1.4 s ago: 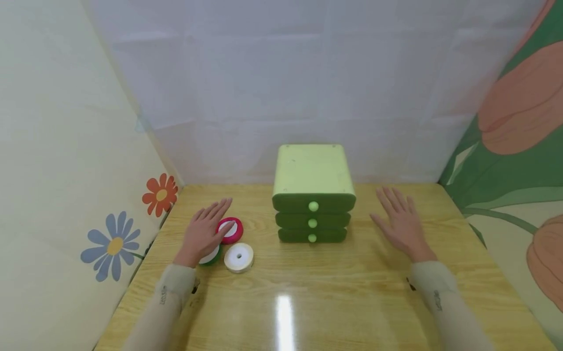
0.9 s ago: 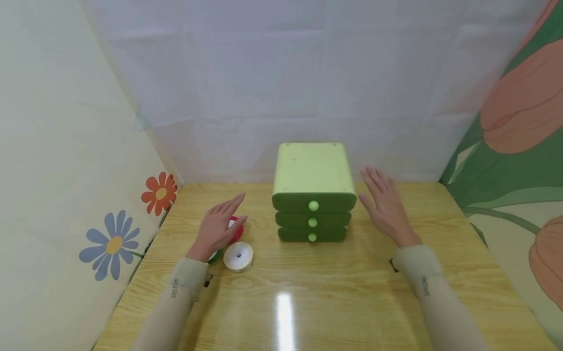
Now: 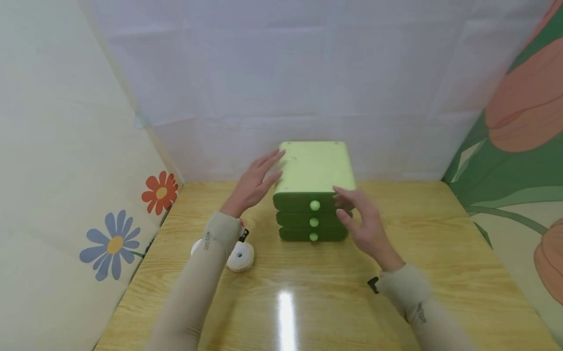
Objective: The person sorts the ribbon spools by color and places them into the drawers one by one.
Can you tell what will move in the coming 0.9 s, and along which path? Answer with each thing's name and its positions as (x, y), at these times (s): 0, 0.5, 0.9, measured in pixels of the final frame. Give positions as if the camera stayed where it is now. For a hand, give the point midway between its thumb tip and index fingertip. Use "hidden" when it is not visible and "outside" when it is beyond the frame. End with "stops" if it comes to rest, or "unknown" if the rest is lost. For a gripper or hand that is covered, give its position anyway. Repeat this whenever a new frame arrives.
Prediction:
left hand: (273, 162) (282, 158) (285, 164)
right hand: (325, 198) (308, 207) (303, 207)

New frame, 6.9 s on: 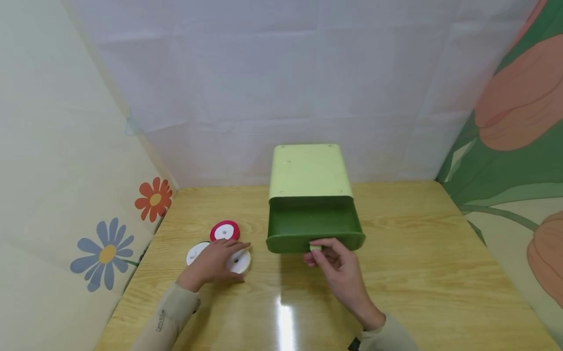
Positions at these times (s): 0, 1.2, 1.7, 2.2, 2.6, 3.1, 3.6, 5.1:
cream ribbon spool: (238, 260) (237, 230) (241, 215) (262, 216) (278, 215) (290, 213) (303, 224) (303, 224)
left hand: (238, 262) (234, 230) (235, 215) (257, 215) (274, 214) (286, 216) (286, 216) (274, 172)

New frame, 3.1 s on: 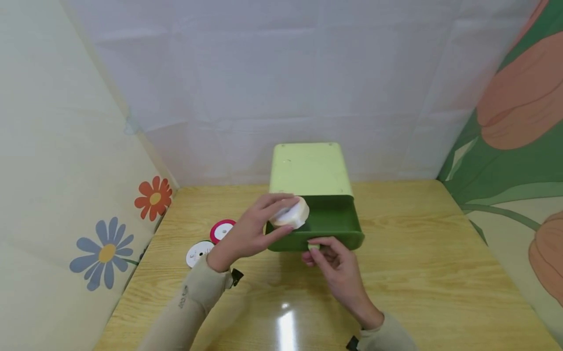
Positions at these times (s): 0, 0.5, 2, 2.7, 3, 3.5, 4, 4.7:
cream ribbon spool: (289, 213) (302, 224) (302, 224) (302, 209) (301, 205) (301, 201) hidden hidden
green drawer with round knob: (315, 232) (314, 233) (315, 233) (313, 221) (312, 216) (312, 212) (311, 209) (312, 205)
left hand: (286, 216) (285, 215) (274, 171) stops
right hand: (300, 248) (299, 248) (300, 247) (298, 230) (297, 224) (297, 218) (297, 214) (297, 211)

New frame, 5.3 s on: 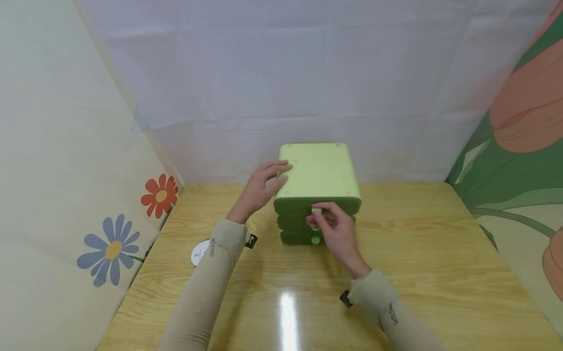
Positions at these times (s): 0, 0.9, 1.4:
right hand: (302, 210) (314, 226) (310, 228)

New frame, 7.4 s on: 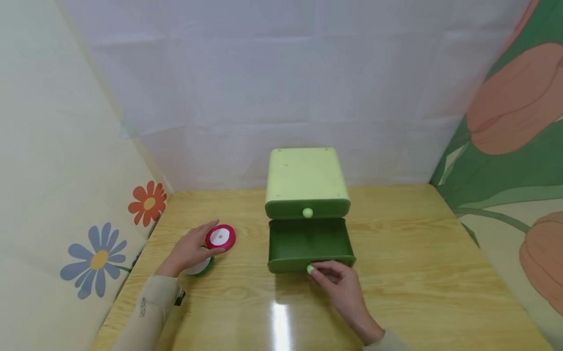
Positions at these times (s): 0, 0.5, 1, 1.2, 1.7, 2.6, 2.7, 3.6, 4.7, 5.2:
red ribbon spool: (221, 237) (222, 237) (226, 239) (227, 238) (231, 234) (264, 237) (268, 237) (304, 247) stops
left hand: (212, 236) (216, 238) (219, 238) (219, 239) (224, 236) (257, 239) (261, 239) (283, 240) (281, 222) (275, 194)

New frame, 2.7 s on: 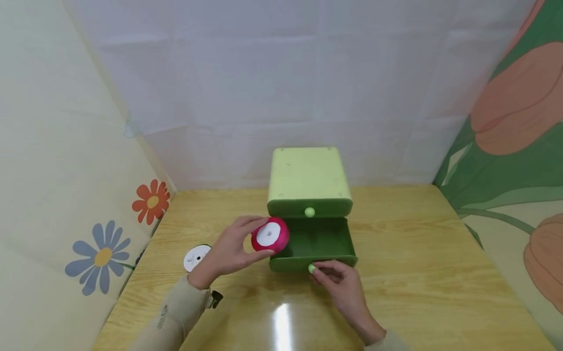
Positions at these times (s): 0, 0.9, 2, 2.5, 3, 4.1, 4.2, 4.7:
red ribbon spool: (270, 236) (306, 246) (306, 246) (306, 246) (306, 246) (305, 240) (305, 239) (305, 233)
left hand: (263, 238) (285, 239) (283, 221) (277, 193) (279, 189) unknown
right hand: (303, 270) (303, 270) (303, 270) (303, 270) (303, 270) (301, 262) (301, 261) (300, 254)

